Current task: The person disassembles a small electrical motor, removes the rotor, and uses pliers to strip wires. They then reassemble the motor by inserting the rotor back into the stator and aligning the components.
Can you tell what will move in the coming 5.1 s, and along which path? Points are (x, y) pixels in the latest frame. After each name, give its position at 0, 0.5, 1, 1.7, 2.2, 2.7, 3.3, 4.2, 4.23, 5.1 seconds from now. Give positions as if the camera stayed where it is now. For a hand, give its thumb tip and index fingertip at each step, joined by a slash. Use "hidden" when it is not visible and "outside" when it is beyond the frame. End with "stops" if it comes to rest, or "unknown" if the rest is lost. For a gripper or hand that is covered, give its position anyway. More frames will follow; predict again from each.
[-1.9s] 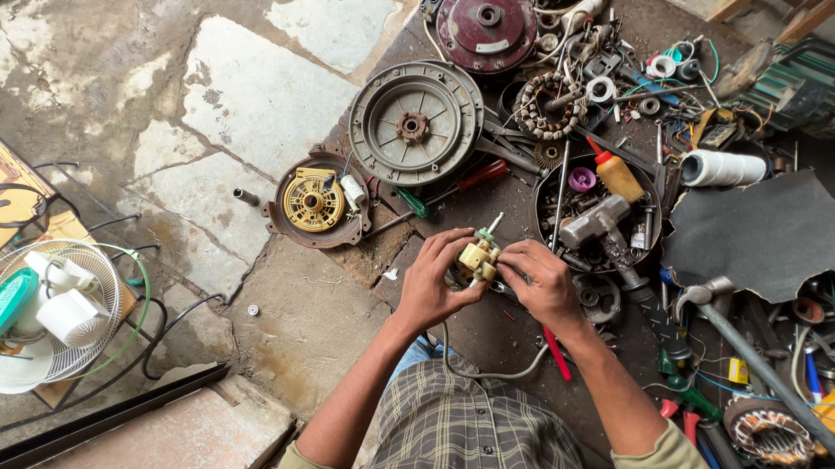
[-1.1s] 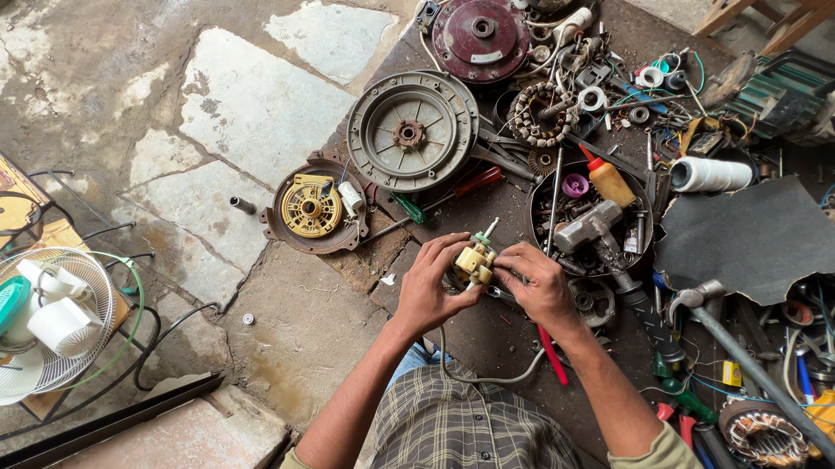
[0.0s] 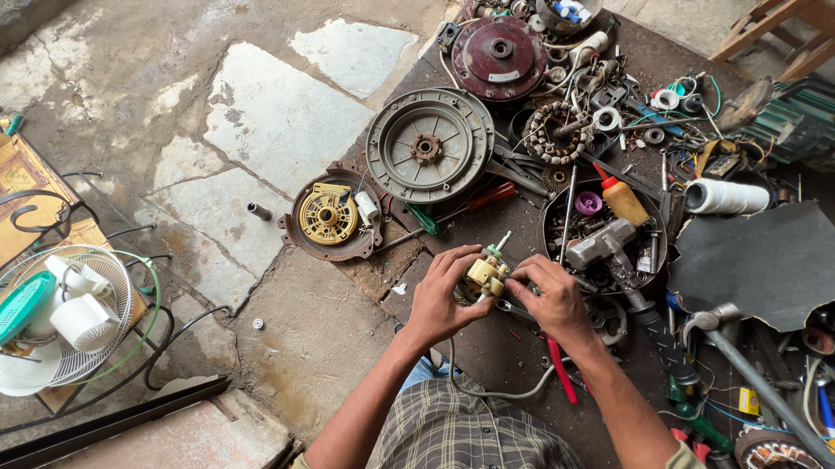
small fan motor with cream gearbox: (485, 276) (488, 271) (488, 270) (495, 271) (502, 269) (494, 269) stops
small yellow-handled screwdriver: hidden hidden hidden (692, 364) (734, 350) (533, 280) (532, 286) hidden hidden hidden
left hand: (490, 300)/(482, 256) (493, 294)/(487, 248) (497, 294)/(490, 247) (489, 301)/(495, 248) (521, 290)/(493, 248) (514, 287)/(489, 248) (514, 288)/(488, 250) (512, 293)/(486, 253) stops
right hand: (509, 283)/(514, 276) (508, 278)/(512, 272) (507, 276)/(513, 269) (699, 389)/(702, 364) (729, 349)/(735, 339) (533, 288)/(538, 274) (535, 292)/(536, 279) (529, 283)/(535, 278) (528, 282)/(533, 276) (520, 280)/(523, 272)

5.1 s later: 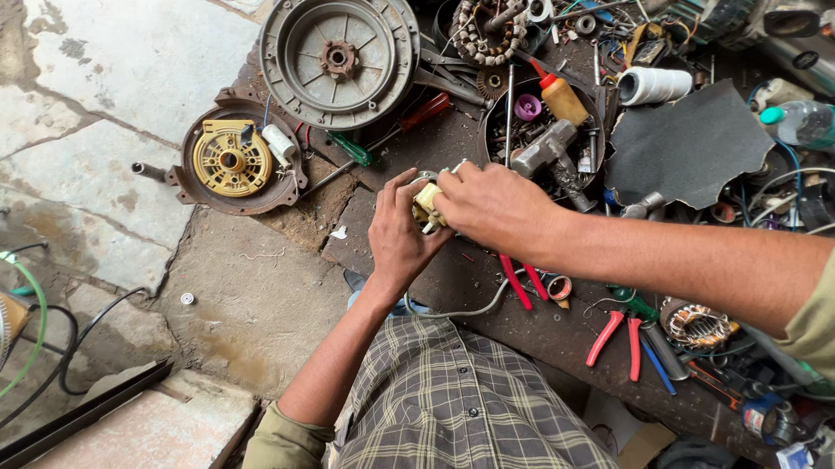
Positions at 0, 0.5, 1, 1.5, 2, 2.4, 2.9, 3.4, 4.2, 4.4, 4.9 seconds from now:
small fan motor with cream gearbox: (429, 203) (436, 200) (433, 206) (431, 204) (434, 205) (435, 211) (432, 212) (437, 206) (426, 253) (403, 256) (399, 273)
left hand: (451, 221)/(422, 181) (450, 225)/(423, 178) (453, 226)/(418, 185) (450, 230)/(418, 186) (455, 227)/(422, 185) (455, 231)/(421, 192) (457, 230)/(420, 184) (451, 229)/(420, 178) (460, 288)/(409, 211) (451, 301)/(398, 227) (437, 319)/(387, 249)
right hand: (464, 208)/(465, 199) (475, 208)/(482, 196) (480, 207)/(475, 199) (465, 213)/(458, 203) (475, 214)/(467, 203) (486, 220)/(489, 210) (470, 224)/(474, 210) (484, 225)/(487, 218) (449, 261)/(443, 248) (441, 269)/(445, 262) (435, 286)/(439, 285)

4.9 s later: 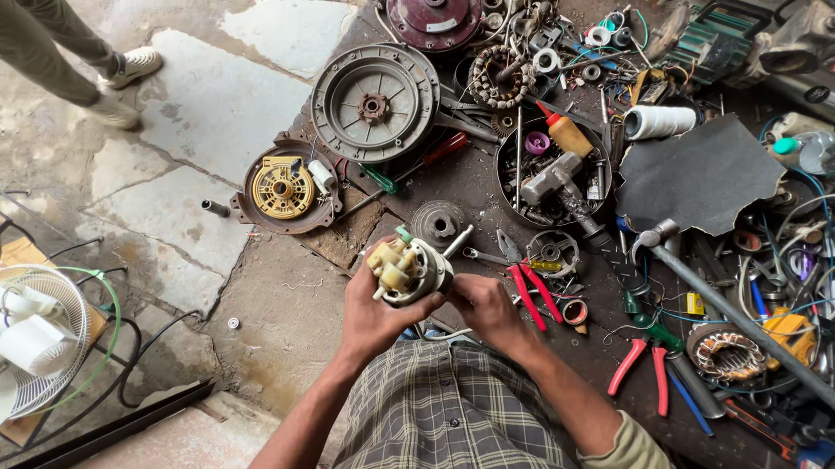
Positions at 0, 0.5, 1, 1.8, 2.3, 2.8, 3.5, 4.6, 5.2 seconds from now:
small fan motor with cream gearbox: (410, 268) (397, 274) (387, 265) (392, 271) (396, 263) (429, 277) (458, 265) (439, 218) (426, 219)
grey stepped metal pulley: (440, 225) (440, 225) (440, 225) (440, 225) (440, 225) (440, 225) (444, 227) (458, 188) (458, 188)
long thin metal bolt: hidden hidden hidden hidden (439, 288) (454, 284) hidden hidden (416, 194)
left hand: (438, 300)/(399, 239) (420, 305)/(388, 245) (408, 295)/(379, 235) (407, 297)/(381, 239) (382, 251)/(401, 257) (404, 259)/(450, 279) (436, 262)/(444, 203) (446, 250)/(425, 205) (431, 243)/(405, 198)
right hand: (445, 292)/(448, 290) (430, 306)/(423, 294) (429, 296)/(428, 278) (424, 292)/(425, 273) (433, 291)/(439, 281) (433, 283)/(436, 273) (465, 274)/(468, 270) (443, 204)/(444, 204) (447, 240)/(457, 219)

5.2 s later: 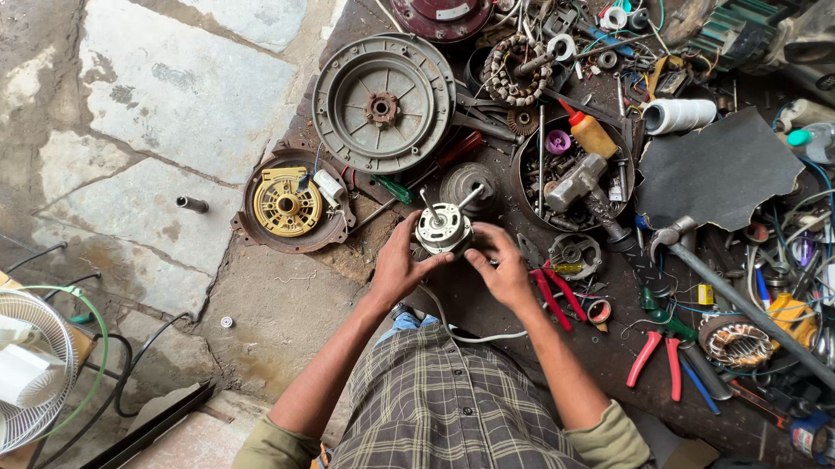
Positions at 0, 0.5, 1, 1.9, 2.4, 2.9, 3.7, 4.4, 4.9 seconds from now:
small fan motor with cream gearbox: (442, 231) (462, 241) (461, 239) (406, 334) (400, 323) stops
left hand: (452, 259)/(417, 209) (462, 274)/(441, 215) (475, 270)/(451, 207) (408, 362)/(401, 299) (401, 347)/(396, 292) (403, 344)/(398, 291) (398, 339)/(395, 294) (393, 342)/(390, 298) (389, 331)/(389, 294)
right hand: (466, 252)/(473, 226) (474, 250)/(484, 225) (474, 254)/(483, 223) (308, 212)/(290, 201) (302, 204)/(290, 204) (313, 234)/(322, 225) (301, 232)/(309, 222) (311, 227)/(316, 220) (332, 205)/(329, 204)

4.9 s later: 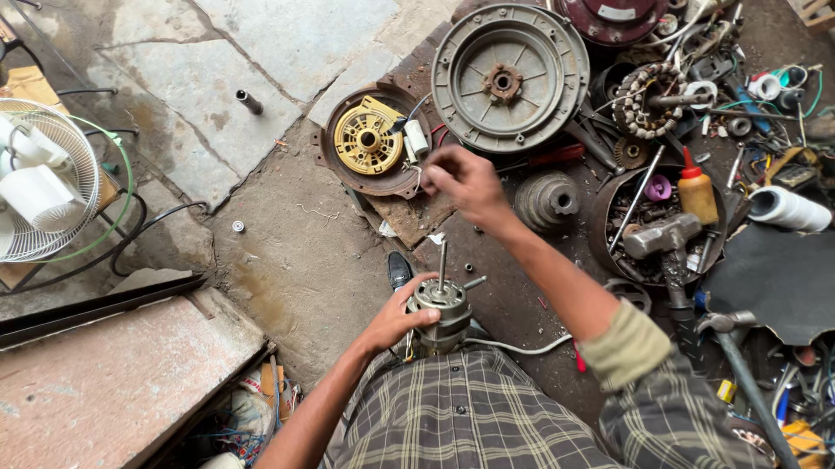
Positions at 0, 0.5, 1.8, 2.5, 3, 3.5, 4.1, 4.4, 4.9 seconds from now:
small fan motor with cream gearbox: (440, 313) (477, 323) (498, 345) (500, 267) stops
red-handled combination pliers: (590, 326) (590, 326) (590, 326) (577, 316) (600, 321) (594, 243) (576, 242) (585, 240) (583, 240)
left hand: (436, 316)/(440, 278) (470, 294)/(494, 291) (501, 312)/(519, 314) (501, 222)/(523, 254) (505, 219)/(531, 248) (505, 219)/(534, 245) (503, 221)/(529, 240) (500, 222)/(522, 238) (503, 224)/(530, 245)
right hand: (433, 172)/(428, 169) (511, 282)/(514, 272) (534, 299)/(537, 292) (561, 344)/(591, 323) (601, 341)/(602, 322) (591, 260)/(603, 234) (577, 261)/(588, 227) (581, 259)/(593, 225) (586, 263)/(597, 228)

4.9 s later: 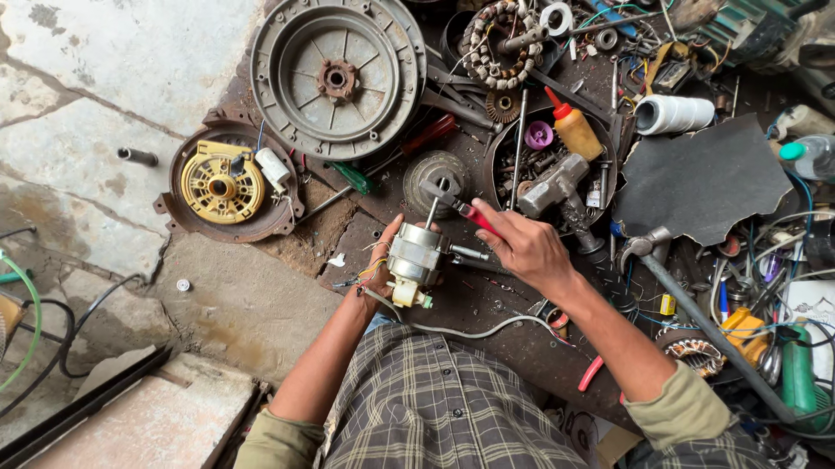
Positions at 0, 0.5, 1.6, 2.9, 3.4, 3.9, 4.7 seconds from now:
red-handled combination pliers: (470, 212) (513, 221) (525, 255) (479, 251) (491, 249) (457, 219) (490, 235)
left hand: (401, 216)/(434, 227) (415, 222)/(433, 222) (444, 250)/(424, 239) (420, 234)/(427, 224) (427, 233)/(428, 223) (426, 232)/(426, 222) (405, 220)/(432, 225)
right hand: (480, 234)/(479, 197) (506, 240)/(518, 208) (430, 206)/(442, 206) (471, 231)/(477, 219) (496, 262)/(506, 233) (461, 236)/(457, 196) (488, 254)/(498, 219)

